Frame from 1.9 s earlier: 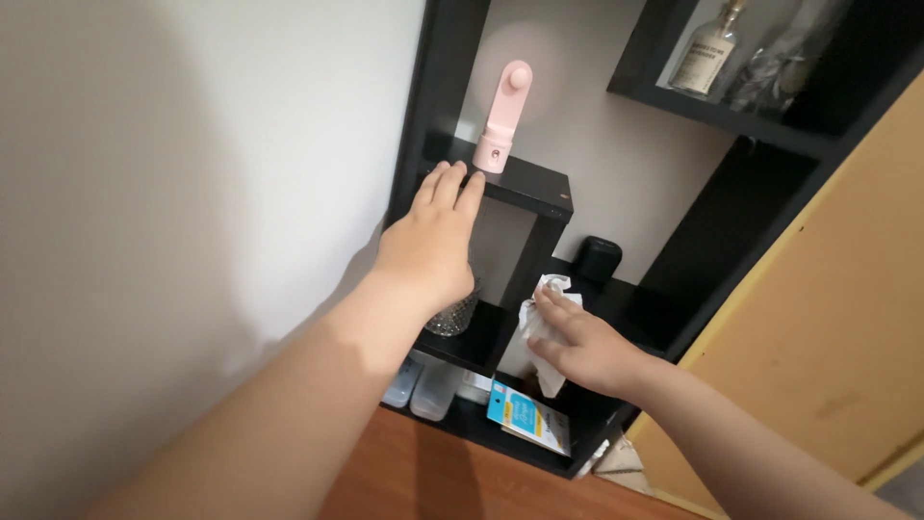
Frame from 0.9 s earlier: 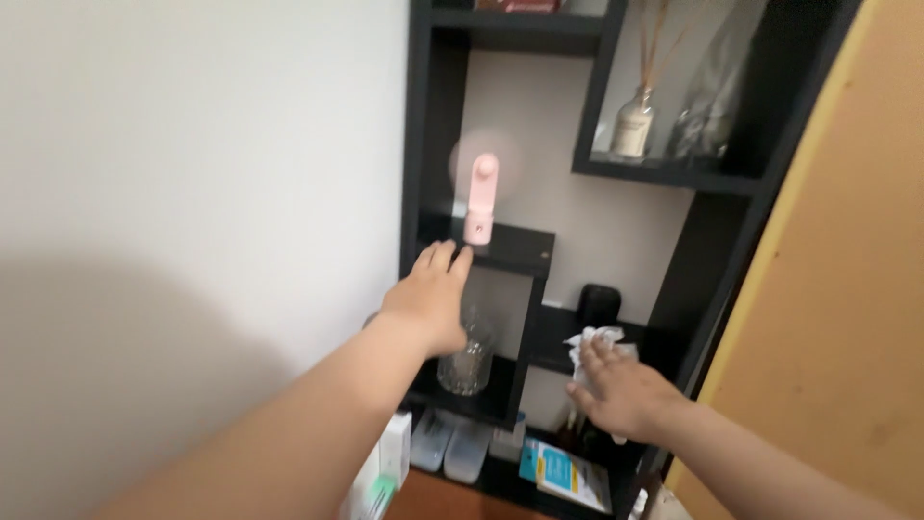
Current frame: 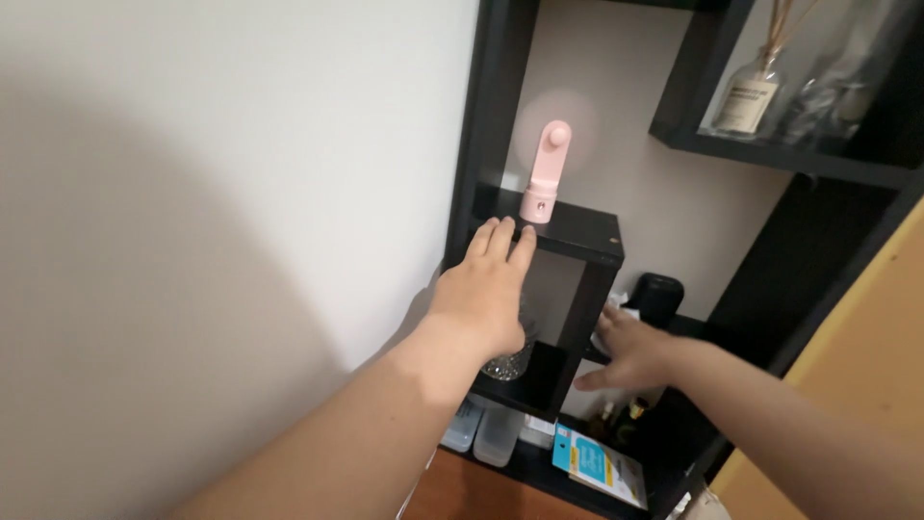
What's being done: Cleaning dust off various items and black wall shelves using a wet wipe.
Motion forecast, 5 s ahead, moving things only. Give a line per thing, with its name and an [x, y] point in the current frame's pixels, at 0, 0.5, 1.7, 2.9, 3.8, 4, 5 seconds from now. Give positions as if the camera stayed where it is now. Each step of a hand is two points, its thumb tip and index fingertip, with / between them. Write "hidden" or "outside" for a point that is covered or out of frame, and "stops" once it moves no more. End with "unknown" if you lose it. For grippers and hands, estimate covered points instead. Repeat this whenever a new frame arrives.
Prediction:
white wet wipe: [612, 318] [611, 304] [717, 388] [713, 371] [650, 365] [706, 353] [869, 159]
right hand: [581, 387]/[594, 309] [579, 380]/[592, 303] [640, 354]/[677, 384] [654, 375]/[686, 408] [632, 432]/[633, 358] [696, 401]/[707, 328] [774, 274]/[802, 187]

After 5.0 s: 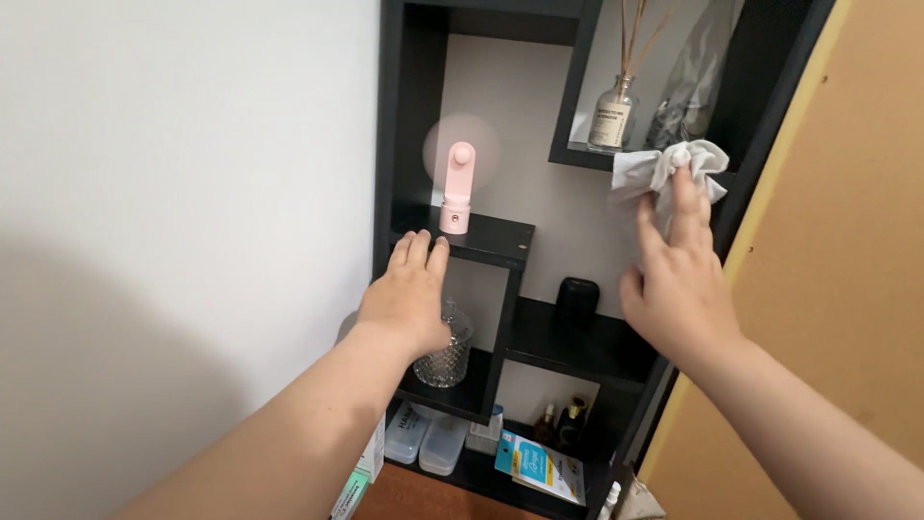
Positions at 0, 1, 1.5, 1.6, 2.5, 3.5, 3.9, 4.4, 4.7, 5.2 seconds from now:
white wet wipe: [667, 173] [540, 342] [540, 342] [540, 342] [540, 342] [532, 333] [509, 268] [461, 264] [478, 268] [493, 340]
right hand: [640, 268]/[649, 197] [656, 180]/[647, 195] [634, 232]/[630, 240] [634, 235]/[622, 252] [600, 247]/[602, 284] [539, 367]/[535, 346] [541, 294]/[517, 267] [476, 268]/[463, 249] [506, 275]/[508, 259] [519, 345]/[523, 331]

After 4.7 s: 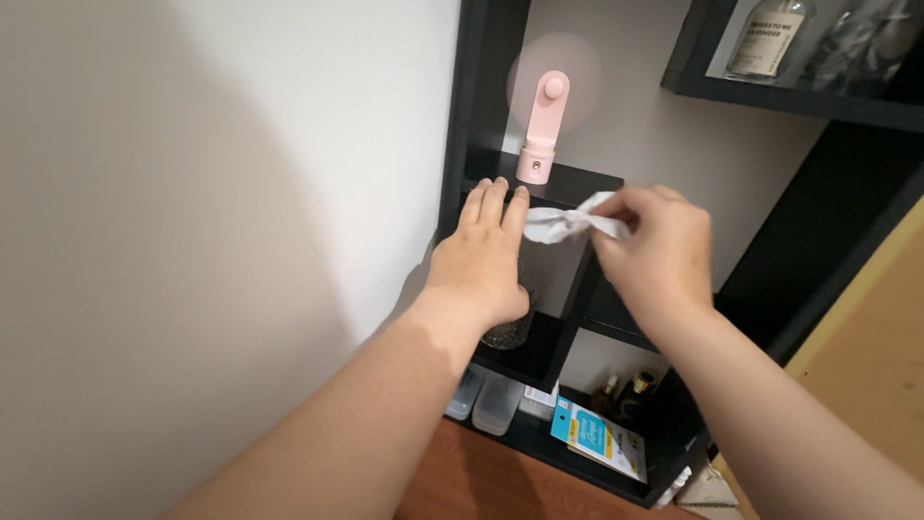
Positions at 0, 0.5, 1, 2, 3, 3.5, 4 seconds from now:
white wet wipe: [570, 221] [574, 307] [579, 336] [710, 354] [821, 354] [766, 373] [778, 317]
left hand: [512, 291]/[518, 190] [520, 294]/[521, 188] [510, 295]/[519, 194] [607, 494]/[589, 400] outside unknown
right hand: [597, 231]/[602, 212] [598, 315]/[606, 299] [607, 339]/[607, 321] [702, 392]/[695, 347] [805, 400]/[842, 350] [712, 427]/[767, 370] [718, 376]/[783, 310]

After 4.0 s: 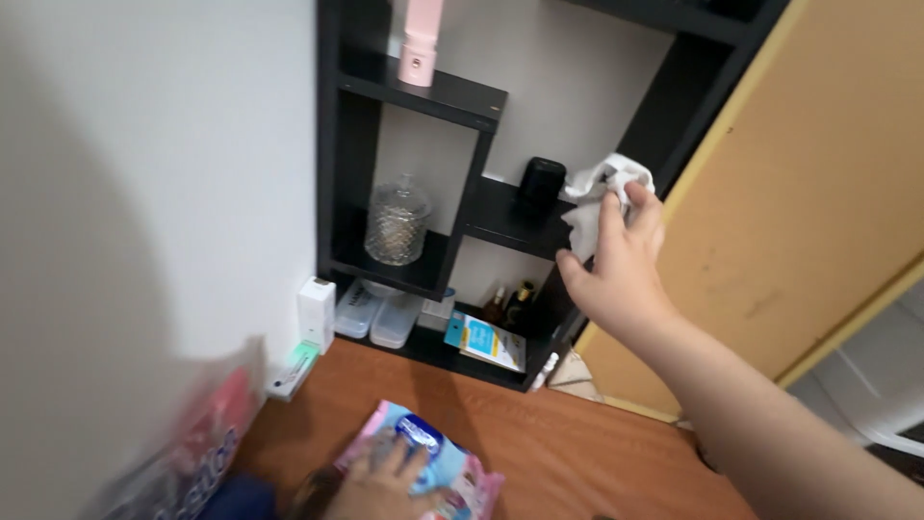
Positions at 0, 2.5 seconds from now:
white wet wipe: [603, 195] [459, 466]
pink pack of baby wipes: [422, 462] [384, 380]
orange comb: [313, 495] [439, 476]
left hand: [420, 498]/[441, 480] [372, 476]/[384, 417]
right hand: [565, 256]/[613, 195] outside/[461, 514]

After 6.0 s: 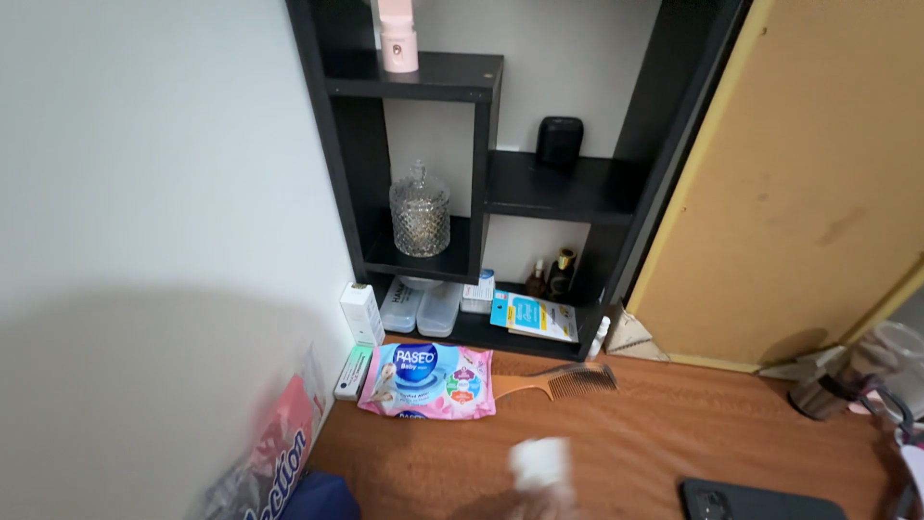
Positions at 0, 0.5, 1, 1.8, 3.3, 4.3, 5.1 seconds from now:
white wet wipe: hidden hidden hidden outside [497, 469] [687, 419] [770, 446]
white wide-tooth comb: [914, 465] [914, 465] [900, 486] [913, 501] [505, 388] [534, 372] [534, 372]
clear makeup brush container: [855, 373] [855, 373] [855, 373] [855, 373] [855, 373] [855, 373] [820, 358]

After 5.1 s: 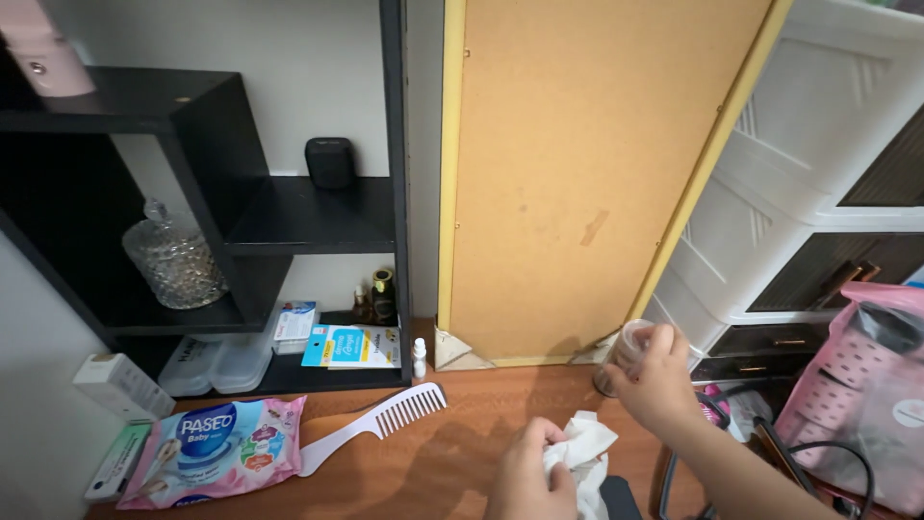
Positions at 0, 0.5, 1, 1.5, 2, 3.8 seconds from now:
white wet wipe: [582, 459] [510, 474] [390, 472] [329, 458] [247, 451] [296, 324]
clear makeup brush container: [625, 358] [571, 336] [260, 141] [253, 134] [318, 425] [360, 386]
left hand: [555, 463]/[555, 442] [497, 484]/[485, 470] [380, 493]/[365, 474] [312, 476]/[305, 461] [231, 449]/[229, 439] [326, 466]/[291, 362]
right hand: [614, 369]/[645, 329] [552, 329]/[594, 284] [199, 93]/[240, 47] [195, 133]/[215, 39] [263, 450]/[307, 355] [319, 386]/[296, 341]

